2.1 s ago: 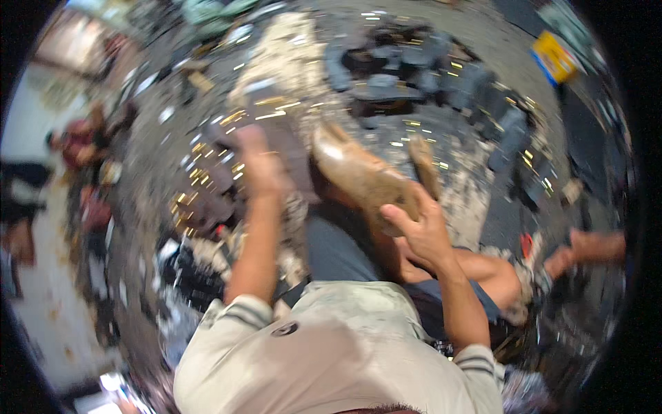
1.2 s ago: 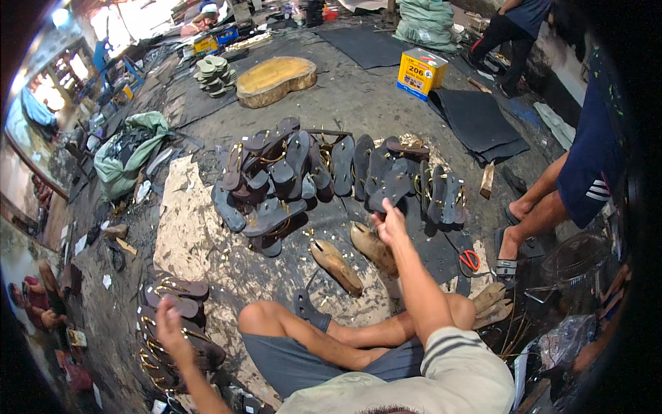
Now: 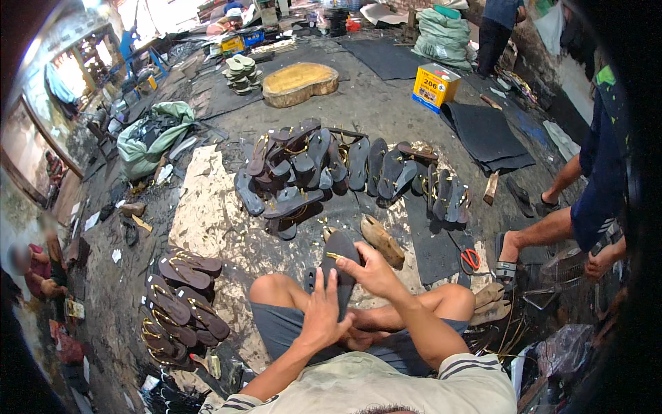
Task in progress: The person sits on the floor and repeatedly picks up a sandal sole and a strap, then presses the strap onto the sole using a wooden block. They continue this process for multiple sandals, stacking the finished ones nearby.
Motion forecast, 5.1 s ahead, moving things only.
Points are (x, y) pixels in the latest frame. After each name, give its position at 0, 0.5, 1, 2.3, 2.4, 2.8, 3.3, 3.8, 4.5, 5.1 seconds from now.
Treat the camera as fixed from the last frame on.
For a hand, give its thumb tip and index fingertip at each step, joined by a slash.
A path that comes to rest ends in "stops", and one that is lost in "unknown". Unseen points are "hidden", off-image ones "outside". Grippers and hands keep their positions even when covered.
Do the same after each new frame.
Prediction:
wooden shoe last: (383, 240) (371, 233) (311, 271) (301, 346) (302, 346) (328, 333) (323, 333) (326, 338) hidden hidden
brown sandal with gold strap: (337, 274) (283, 249) (275, 244) (318, 333) (320, 333) (316, 305) (305, 319) (316, 308) (322, 254) (325, 258)
left hand: (348, 310)/(325, 270) (281, 266)/(280, 259) (289, 285)/(280, 269) (287, 354)/(278, 328) (286, 355)/(277, 330) (329, 357)/(308, 312) (294, 340)/(316, 335) (319, 339)/(291, 296) (325, 293)/(310, 259) (337, 306)/(305, 263)
right hand: (344, 257)/(343, 253) (373, 247)/(377, 239) (328, 308)/(340, 275) (341, 347)/(325, 361) (343, 351)/(329, 365) (340, 280)/(323, 294) (336, 282)/(312, 288) (316, 286)/(315, 294) (342, 306)/(350, 268) (345, 291)/(339, 271)

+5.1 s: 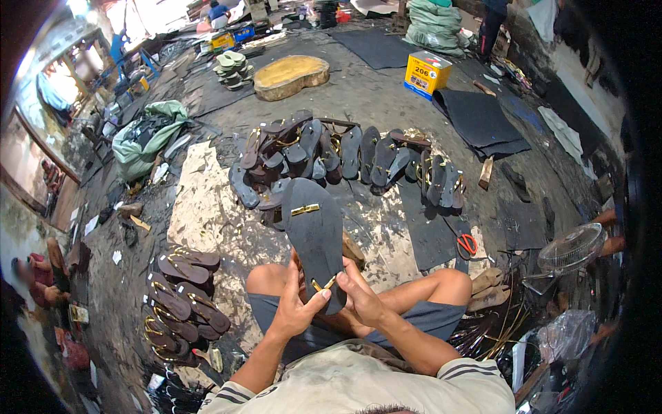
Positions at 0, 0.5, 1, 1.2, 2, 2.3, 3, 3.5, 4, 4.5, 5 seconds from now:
wooden shoe last: hidden (259, 256) (370, 227) (377, 225) (377, 225) (377, 225) (377, 225) (377, 225) (339, 224) (299, 250) (287, 258)
brown sandal with gold strap: (316, 244) (255, 243) (154, 325) (147, 317) hidden hidden hidden hidden hidden hidden hidden
brown sandal with gold strap: (448, 185) (448, 185) (448, 185) (448, 185) (456, 176) (320, 230) (335, 325) (318, 275) (266, 228) (269, 244) (276, 241)
left hand: (329, 291)/(296, 250) (239, 259)/(262, 237) (140, 320)/(133, 321) (134, 321)/(128, 324) (237, 261)/(239, 248) (284, 248)/(274, 227) (324, 300)/(318, 280) (327, 302)/(312, 270) (261, 240)/(266, 237) (234, 235)/(247, 213) (285, 262)/(262, 245)
right hand: (336, 276)/(331, 257) (299, 288)/(308, 254) (376, 225)/(385, 218) (427, 188)/(435, 198) (442, 192)/(440, 191) (341, 271)/(340, 262) (335, 305)/(331, 297) (354, 232)/(352, 228) (359, 243)/(358, 229) (317, 295)/(330, 255) (301, 301)/(308, 265)

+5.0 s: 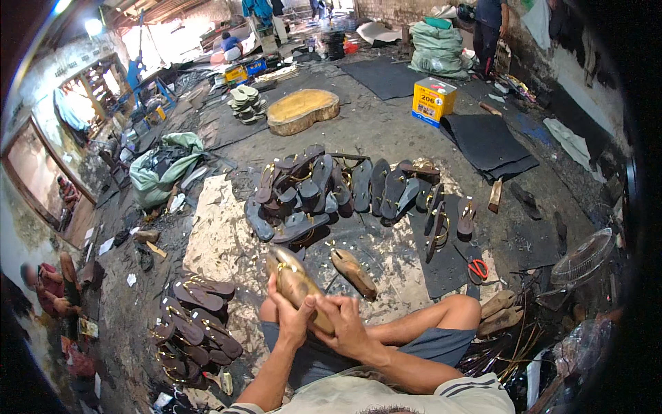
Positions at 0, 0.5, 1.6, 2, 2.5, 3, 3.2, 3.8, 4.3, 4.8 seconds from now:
wooden shoe last: (300, 290) (305, 353) (325, 347) (325, 346) (296, 315) (296, 302) (296, 297) (297, 283) (364, 261) (383, 255)
brown sandal with gold strap: (290, 274) (321, 340) (310, 334) (316, 322) (307, 290) (314, 282) (320, 283) (279, 292) (150, 326) (165, 339)
left hand: (298, 294)/(277, 277) (288, 362)/(282, 341) (292, 363)/(316, 359) (292, 344)/(285, 322) (265, 322)/(276, 281) (323, 317)/(299, 281) (328, 323)/(302, 285) (272, 319)/(263, 277) (140, 322)/(132, 324) (187, 297)/(180, 285)
right hand: (313, 330)/(319, 296) (335, 351)/(320, 363) (338, 297)/(318, 308) (323, 297)/(328, 318) (345, 326)/(305, 331) (341, 323)/(341, 292) (334, 318)/(340, 293) (311, 324)/(330, 282) (365, 271)/(373, 263) (428, 244)/(424, 244)

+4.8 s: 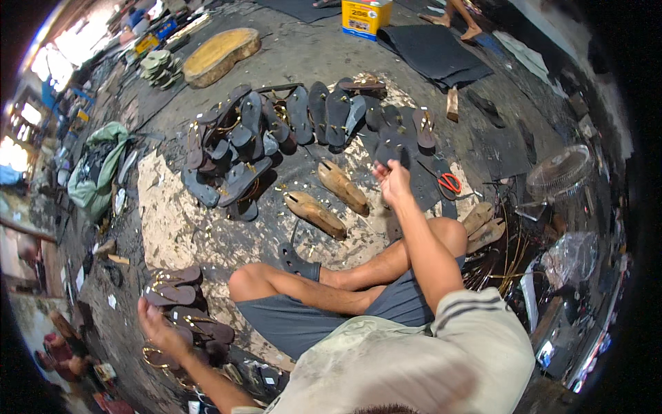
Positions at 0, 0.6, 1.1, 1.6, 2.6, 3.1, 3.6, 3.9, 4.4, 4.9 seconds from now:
wooden shoe last: (316, 214) (316, 214) (316, 214) (317, 210) (255, 267) (272, 274) (302, 322) (301, 330) (312, 311) (309, 313)
brown sandal with gold strap: (391, 150) (322, 317) (295, 274) (250, 252) (195, 306) (244, 278) (304, 325) (301, 333) (284, 314) (284, 318)
left hand: (156, 306)/(145, 295) (320, 293)/(315, 280) (314, 279)/(269, 247) (266, 258)/(258, 243) (163, 248)/(175, 217) (283, 284)/(241, 267) (274, 343)/(260, 315) (272, 353)/(257, 322) (273, 325)/(280, 300) (285, 334)/(304, 320)
right hand: (393, 165)/(388, 166) (326, 282)/(320, 271) (313, 250)/(306, 237) (319, 222)/(324, 207) (291, 312)/(295, 273) (281, 283)/(274, 257) (324, 310)/(317, 326) (336, 319)/(342, 339) (300, 263)/(288, 279) (296, 268)/(285, 283)

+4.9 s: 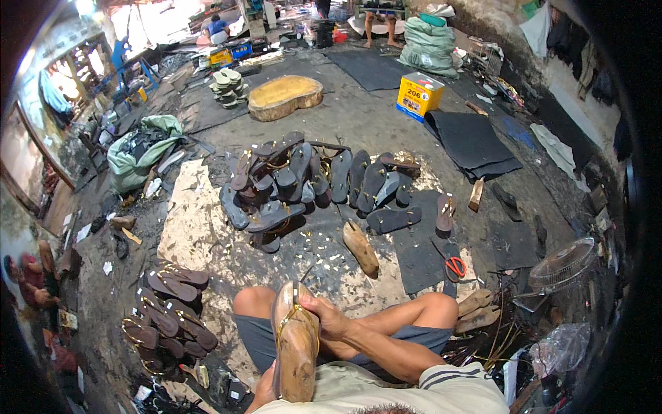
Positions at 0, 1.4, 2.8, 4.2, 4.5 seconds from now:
wooden shoe last: (297, 347) hidden (323, 254) stops
brown sandal with gold strap: (282, 331) (302, 267) (168, 286) (156, 301) (156, 301)
brown sandal with gold strap: (394, 219) (394, 219) (394, 219) (319, 302) (279, 289)
left hand: (271, 354)/(291, 350) (308, 312)/(288, 276) (172, 299)/(165, 288) (326, 327)/(292, 288) (287, 303)/(281, 286)
right hand: (303, 298)/(288, 309) (313, 303)/(317, 279) (377, 224)/(380, 205) (322, 293)/(325, 283) (331, 258)/(343, 247)

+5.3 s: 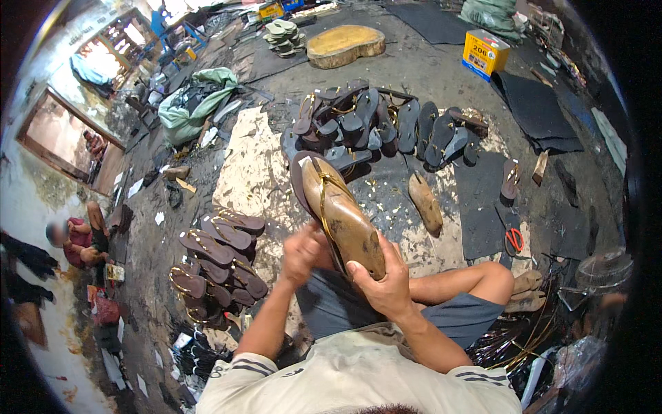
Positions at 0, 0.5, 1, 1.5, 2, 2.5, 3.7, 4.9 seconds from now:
wooden shoe last: (346, 221) (336, 220) (348, 274) (337, 309) (361, 302) (358, 302) hidden (332, 227)
brown sandal with gold strap: (313, 202) (309, 205) (333, 248) (354, 297) (352, 263) (342, 285) (372, 204) (268, 208)
left hand: (308, 232)/(309, 207) (311, 205)/(299, 181) (349, 288)/(324, 250) (314, 316)/(311, 280) (358, 322)/(344, 272) (334, 306)/(357, 311) (360, 248)/(356, 215) (258, 217)/(262, 211)
right hand: (354, 266)/(374, 229) (343, 269)/(359, 236) (375, 254)/(367, 237) (376, 309)/(374, 331) (379, 243)/(357, 256) (376, 250)/(358, 258) (381, 260)/(389, 228) (348, 252)/(350, 234)

